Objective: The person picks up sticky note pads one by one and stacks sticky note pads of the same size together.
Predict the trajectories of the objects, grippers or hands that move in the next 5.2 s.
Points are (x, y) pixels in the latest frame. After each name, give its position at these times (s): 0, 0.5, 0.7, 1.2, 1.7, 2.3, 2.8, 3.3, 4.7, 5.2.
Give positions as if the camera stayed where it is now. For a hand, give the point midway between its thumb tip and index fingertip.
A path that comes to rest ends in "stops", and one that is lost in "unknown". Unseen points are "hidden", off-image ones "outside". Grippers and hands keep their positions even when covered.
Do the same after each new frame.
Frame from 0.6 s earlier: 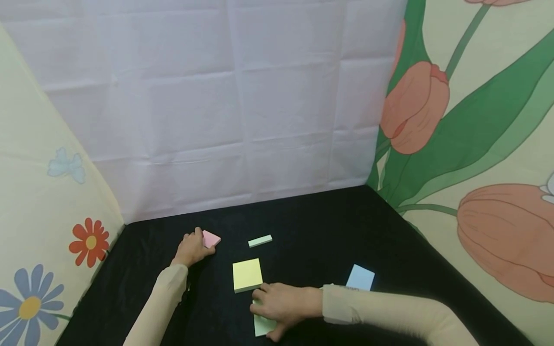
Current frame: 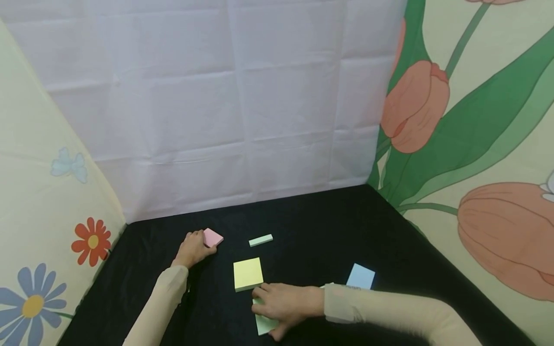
pink sticky note pad: (212, 237) (213, 237) (215, 237) (216, 237) (220, 237) (224, 238) (227, 238) stops
wide green sticky note pad: (266, 316) (267, 317) (268, 317) (270, 314) (272, 313) (274, 311) (277, 302) (282, 295) (281, 283) (281, 277)
left hand: (220, 241) (221, 241) (222, 242) (225, 240) (229, 240) (233, 241) (237, 240) stops
right hand: (274, 325) (276, 326) (278, 326) (280, 324) (281, 325) (283, 322) (286, 311) (291, 304) (290, 290) (288, 285)

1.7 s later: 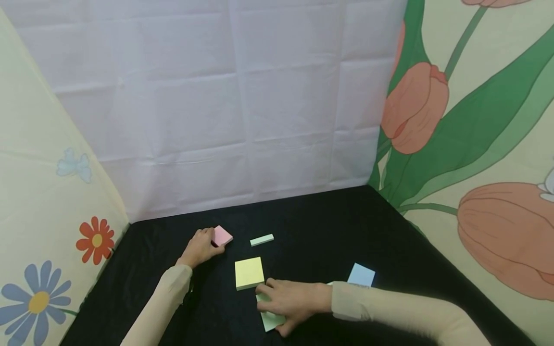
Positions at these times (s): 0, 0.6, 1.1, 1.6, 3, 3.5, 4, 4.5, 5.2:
wide green sticky note pad: (272, 311) (274, 310) (277, 300) (282, 293) (281, 282) (281, 276) (281, 272) stops
left hand: (230, 239) (234, 240) (238, 240) (242, 240) (240, 242) stops
right hand: (281, 323) (283, 320) (286, 310) (290, 303) (289, 289) (288, 284) (287, 278) (286, 273) (294, 271)

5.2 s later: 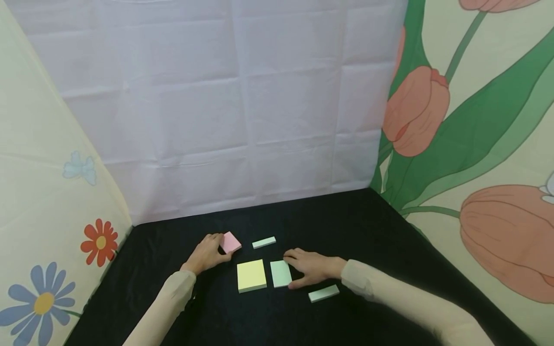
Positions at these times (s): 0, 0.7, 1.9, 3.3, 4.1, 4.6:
pink sticky note pad: (229, 243) (229, 242) (234, 246) (241, 246) (242, 247) (248, 248)
left hand: (239, 246) (239, 245) (244, 248) (252, 248) (253, 249) (258, 250)

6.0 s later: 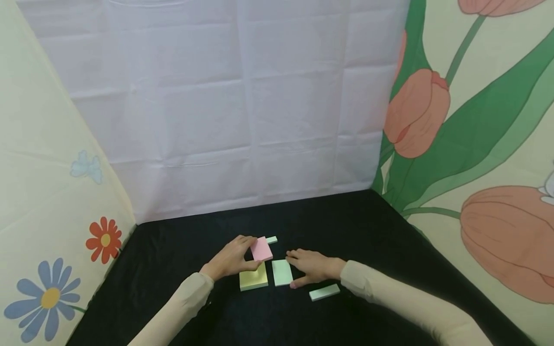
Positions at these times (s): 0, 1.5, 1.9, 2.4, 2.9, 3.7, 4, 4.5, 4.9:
pink sticky note pad: (261, 250) (275, 260) (275, 263) (279, 267) (281, 269) stops
left hand: (271, 252) (285, 263) (286, 265) (289, 269) (291, 272) (293, 272) (291, 273) stops

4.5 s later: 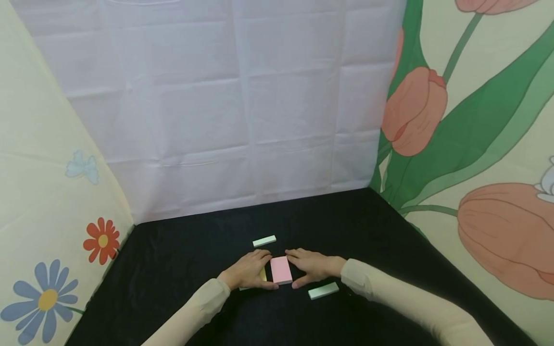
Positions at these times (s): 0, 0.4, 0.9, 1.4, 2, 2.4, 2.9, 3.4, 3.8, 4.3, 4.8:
right hand: (299, 271) (300, 271) (304, 270) (306, 270) (316, 266) (323, 264) (331, 263) (341, 272) (348, 275) (356, 275) (355, 275)

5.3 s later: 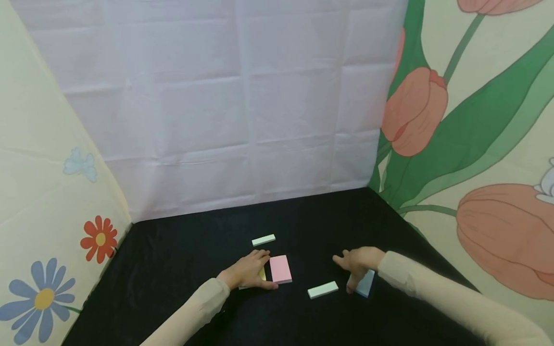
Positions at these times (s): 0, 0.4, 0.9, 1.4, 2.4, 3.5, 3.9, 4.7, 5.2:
blue sticky note pad: (363, 282) (361, 280) (361, 277) (358, 272) (345, 263) (339, 259) (337, 258) (329, 257) (323, 257)
right hand: (354, 275) (354, 274) (355, 272) (355, 273) (347, 269) (342, 263) (341, 263) (332, 260) (327, 261)

